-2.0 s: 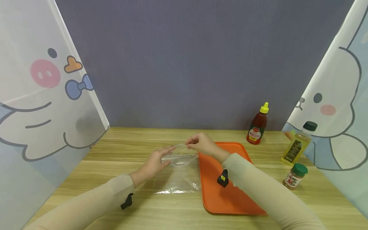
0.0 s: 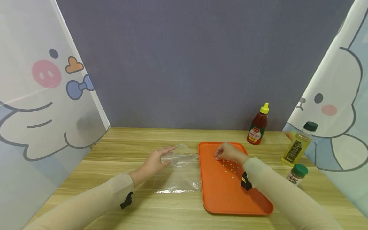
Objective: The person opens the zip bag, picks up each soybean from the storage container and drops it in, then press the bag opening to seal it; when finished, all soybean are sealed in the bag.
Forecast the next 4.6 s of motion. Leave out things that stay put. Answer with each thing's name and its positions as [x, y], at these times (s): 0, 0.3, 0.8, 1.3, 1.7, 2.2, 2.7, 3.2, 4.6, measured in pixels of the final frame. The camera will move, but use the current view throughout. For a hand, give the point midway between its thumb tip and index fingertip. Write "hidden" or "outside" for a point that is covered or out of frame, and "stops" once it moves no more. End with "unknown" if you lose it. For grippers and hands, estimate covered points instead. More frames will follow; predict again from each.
soybean: [216, 158] [216, 157] [211, 145] [199, 145] [187, 149] [186, 148] hidden hidden hidden
right hand: [216, 160] [216, 158] [212, 148] [197, 147] [185, 150] [185, 149] [200, 145] [212, 147] [224, 163]

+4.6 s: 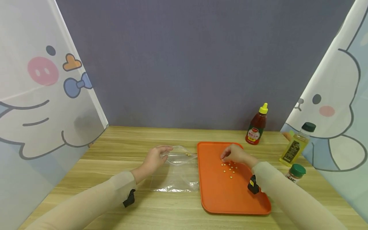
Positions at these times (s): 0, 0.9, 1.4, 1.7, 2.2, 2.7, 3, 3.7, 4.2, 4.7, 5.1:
soybean: [223, 160] [211, 145] [194, 144] [186, 146] [182, 147] hidden hidden hidden hidden hidden hidden
right hand: [223, 163] [210, 147] [193, 146] [185, 148] [180, 149] [193, 146] [203, 147] [224, 156] [227, 163] [228, 164] [226, 160]

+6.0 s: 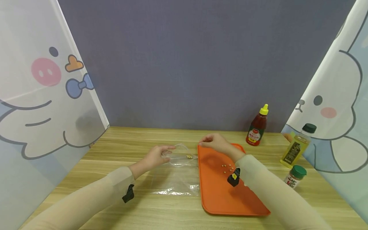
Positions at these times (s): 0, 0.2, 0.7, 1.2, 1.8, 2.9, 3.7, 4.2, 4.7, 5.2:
soybean: [200, 144] [195, 144] [183, 147] hidden hidden hidden hidden hidden hidden hidden
soybean: [235, 164] [235, 164] [235, 164] [235, 164] [235, 164] [235, 164] [232, 152] [209, 142] [187, 145] [181, 145]
right hand: [199, 146] [193, 146] [182, 150] [186, 148] [215, 149] [237, 167] [233, 156] [209, 145] [187, 146] [180, 147]

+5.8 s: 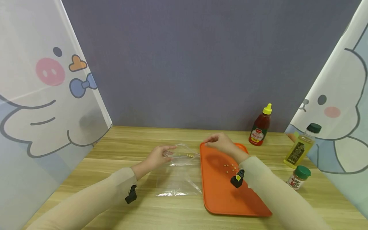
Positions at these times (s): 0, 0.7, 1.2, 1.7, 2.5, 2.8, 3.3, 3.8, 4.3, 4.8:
soybean: [232, 165] [232, 165] [233, 165] [233, 163] [216, 144] [205, 143] [188, 146] hidden hidden hidden

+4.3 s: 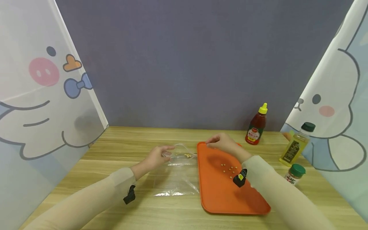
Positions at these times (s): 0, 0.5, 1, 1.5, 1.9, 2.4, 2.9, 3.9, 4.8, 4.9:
soybean: [224, 165] [224, 165] [224, 165] [225, 165] [224, 164] [220, 149] [205, 140] [182, 147] hidden hidden
right hand: [207, 147] [223, 158] [225, 167] [225, 168] [225, 166] [220, 151] [205, 142] [180, 149] [203, 146] [207, 148]

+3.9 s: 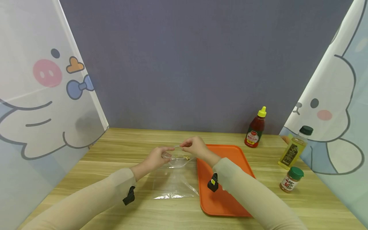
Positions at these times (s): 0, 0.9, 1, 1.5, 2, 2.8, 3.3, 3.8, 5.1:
soybean: [221, 167] [221, 167] [221, 167] [221, 167] [221, 167] [220, 164] [210, 150] [192, 148] hidden
right hand: [180, 150] [202, 148] [207, 149] [219, 161] [221, 169] [220, 165] [209, 153] [190, 149] [199, 146]

